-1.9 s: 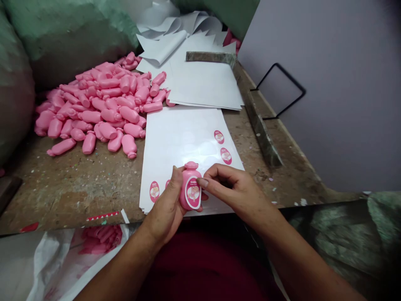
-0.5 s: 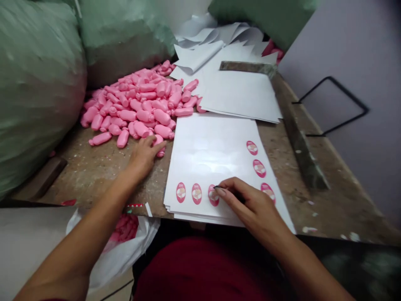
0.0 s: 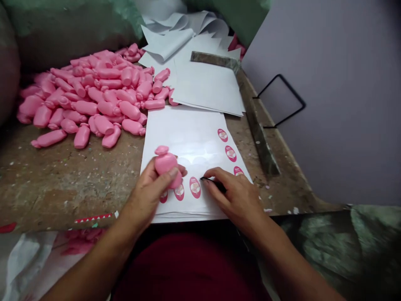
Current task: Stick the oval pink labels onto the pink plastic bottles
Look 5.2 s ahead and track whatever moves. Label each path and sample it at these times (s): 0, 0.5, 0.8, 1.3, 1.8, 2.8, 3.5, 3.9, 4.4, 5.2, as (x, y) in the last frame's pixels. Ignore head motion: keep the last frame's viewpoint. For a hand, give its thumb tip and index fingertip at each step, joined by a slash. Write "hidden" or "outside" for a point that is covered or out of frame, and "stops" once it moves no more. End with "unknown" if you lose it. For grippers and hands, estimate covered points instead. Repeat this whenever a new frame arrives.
pink plastic bottle: (168, 167) (173, 170) (174, 170) (172, 170) (171, 171) (187, 188) stops
small black blade tool: (213, 182) (209, 182) (209, 182) (210, 182) (225, 176) hidden hidden hidden hidden hidden
left hand: (174, 164)/(171, 158) (180, 165)/(178, 160) (181, 164)/(181, 162) (174, 160)/(176, 160) (172, 161)/(177, 160) (176, 167)/(194, 168) stops
right hand: (208, 180)/(204, 180) (205, 179)/(203, 182) (203, 179)/(202, 182) (204, 178)/(203, 181) (206, 177)/(215, 185) (194, 185)/(201, 191) (194, 185)/(201, 193) (199, 190)/(204, 198) (195, 186)/(201, 195) (195, 183)/(203, 193)

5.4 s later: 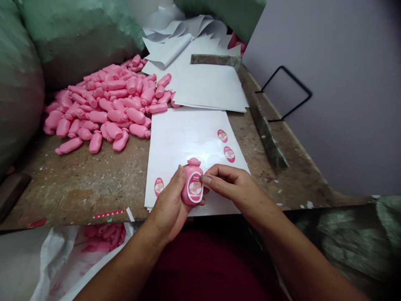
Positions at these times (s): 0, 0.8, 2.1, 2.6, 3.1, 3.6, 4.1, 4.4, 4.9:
pink plastic bottle: (121, 141) (121, 141) (122, 145) (158, 162) stops
small black blade tool: hidden (226, 172) (200, 181) (198, 179) (200, 180) (200, 180) (197, 177) (197, 179) (199, 183)
left hand: (182, 165)/(198, 162) (204, 185)/(198, 170) (132, 155)/(129, 143) (172, 159)/(170, 155) (171, 159)/(169, 156) (169, 156)/(168, 155) (169, 156)/(169, 155) (167, 156)/(168, 156) (165, 156)/(168, 155)
right hand: (197, 177)/(205, 187) (211, 170)/(211, 175) (193, 180)/(190, 181) (192, 177)/(194, 179) (193, 177)/(193, 179) (194, 178)/(194, 180) (190, 175)/(192, 177) (192, 176)/(191, 178) (189, 181)/(197, 184)

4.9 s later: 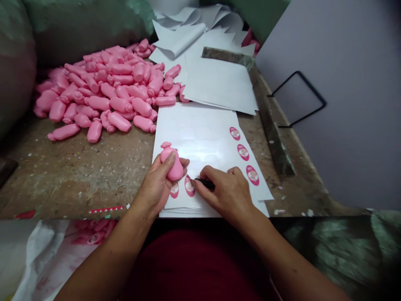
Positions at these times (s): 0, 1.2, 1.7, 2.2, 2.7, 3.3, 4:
pink plastic bottle: (172, 163) (195, 183) (195, 181) (196, 180) (179, 193) hidden hidden
pink plastic bottle: (95, 131) (95, 131) (95, 131) (95, 131) (95, 131) (85, 132) (170, 161)
oval pink label: (190, 186) (199, 190) (199, 188) (200, 187) (180, 199) hidden hidden
small black blade tool: (206, 183) hidden hidden (231, 176) (222, 174) (213, 173) (200, 184)
left hand: (173, 153)/(176, 152) (182, 156)/(203, 163) (183, 156)/(203, 163) (211, 180)/(204, 163) (190, 197)/(187, 176) (91, 143)/(88, 136) (180, 161)/(172, 151)
right hand: (195, 180)/(202, 184) (205, 181)/(214, 191) (202, 180)/(212, 189) (212, 174)/(216, 178) (204, 176)/(211, 175) (198, 177)/(200, 175) (193, 181)/(192, 183)

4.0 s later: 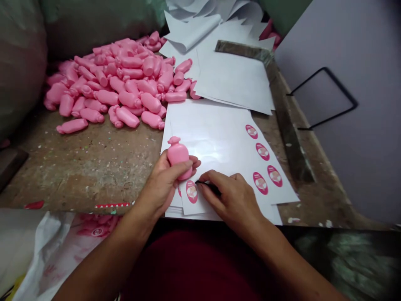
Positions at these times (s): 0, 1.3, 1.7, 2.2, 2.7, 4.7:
pink plastic bottle: (179, 160) (180, 159) (179, 160) (179, 159) (196, 174) (204, 189)
oval pink label: (192, 191) (192, 191) (192, 191) (191, 191) (205, 183) (199, 186)
small black blade tool: (209, 186) (203, 188) (209, 185) (207, 186) (240, 176) hidden
left hand: (190, 160)/(180, 150) (185, 151)/(184, 148) (186, 152)/(184, 146) (183, 151)/(184, 146) (196, 156)/(202, 154) (200, 167)/(210, 173)
right hand: (202, 182)/(200, 184) (197, 183)/(202, 188) (202, 181)/(202, 185) (196, 183)/(204, 188) (216, 174)/(220, 182) unknown

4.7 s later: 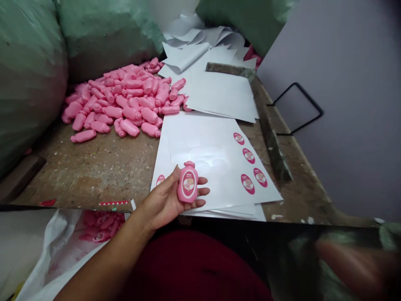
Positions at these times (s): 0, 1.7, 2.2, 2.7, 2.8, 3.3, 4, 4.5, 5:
pink plastic bottle: (84, 136) (84, 136) (82, 135) (116, 143) (137, 153) (144, 169) (197, 159) (209, 162) (208, 162)
oval pink label: (247, 184) (247, 184) (247, 184) (247, 184) (247, 184) (247, 184) (247, 184) (247, 184) (219, 189)
small black blade tool: hidden hidden (259, 207) (217, 178) (253, 171) (276, 183) (240, 181) (238, 184) (236, 184)
white label backing sheet: (215, 157) (215, 157) (215, 157) (215, 157) (215, 157) (205, 162) (200, 157) stops
left hand: (185, 165)/(196, 172) (65, 201)/(62, 192) (90, 131)/(85, 132) (135, 151)/(129, 143) (145, 156)/(138, 148) (161, 170)/(152, 165) (210, 164)/(202, 158) (219, 159)/(215, 154) (218, 159)/(214, 153)

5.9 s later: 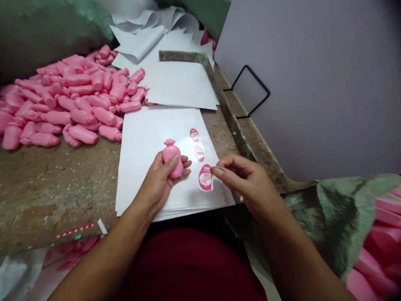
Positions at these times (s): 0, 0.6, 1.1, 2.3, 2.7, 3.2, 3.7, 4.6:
pink plastic bottle: (172, 160) (180, 183) (179, 181) (177, 192) (20, 269) hidden hidden hidden
pink plastic bottle: (83, 135) (83, 135) (83, 135) (83, 135) (83, 135) (86, 137) (76, 142) (122, 164)
oval pink label: (206, 177) (183, 189) (182, 186) (178, 195) hidden hidden hidden hidden
small black blade tool: (229, 171) (212, 180) (210, 177) (204, 170) (207, 158) (196, 175) (214, 155) (227, 155)
left hand: (181, 155)/(179, 154) (165, 158)/(192, 166) (164, 158)/(189, 163) (190, 209)/(188, 180) (35, 265)/(40, 236) (89, 136)/(87, 130) (85, 145)/(75, 136) (139, 171)/(127, 156)
right hand: (209, 170)/(217, 178) (189, 178)/(194, 188) (187, 176)/(193, 186) (188, 173)/(197, 171) (205, 160)/(207, 163) (185, 177)/(188, 172) (213, 155)/(211, 158) (224, 155)/(219, 158)

